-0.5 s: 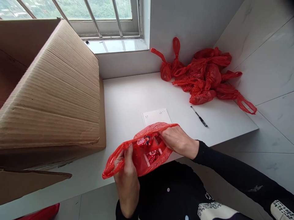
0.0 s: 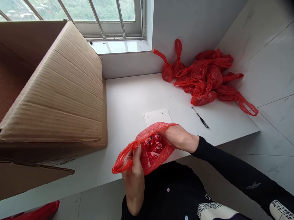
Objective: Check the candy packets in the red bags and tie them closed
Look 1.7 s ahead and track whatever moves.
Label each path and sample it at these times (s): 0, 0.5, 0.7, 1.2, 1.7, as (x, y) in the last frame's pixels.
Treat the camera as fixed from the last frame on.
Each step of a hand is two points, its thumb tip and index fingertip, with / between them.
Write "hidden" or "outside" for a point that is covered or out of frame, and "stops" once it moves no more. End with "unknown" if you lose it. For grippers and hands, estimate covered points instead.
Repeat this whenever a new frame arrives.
red plastic bag of candy packets: (151, 149) (154, 147) (156, 148) (162, 138) (162, 140)
right hand: (166, 135)/(166, 139) (174, 137)/(169, 141) (175, 139)/(175, 143) (196, 126)/(193, 123) (175, 135)/(168, 127)

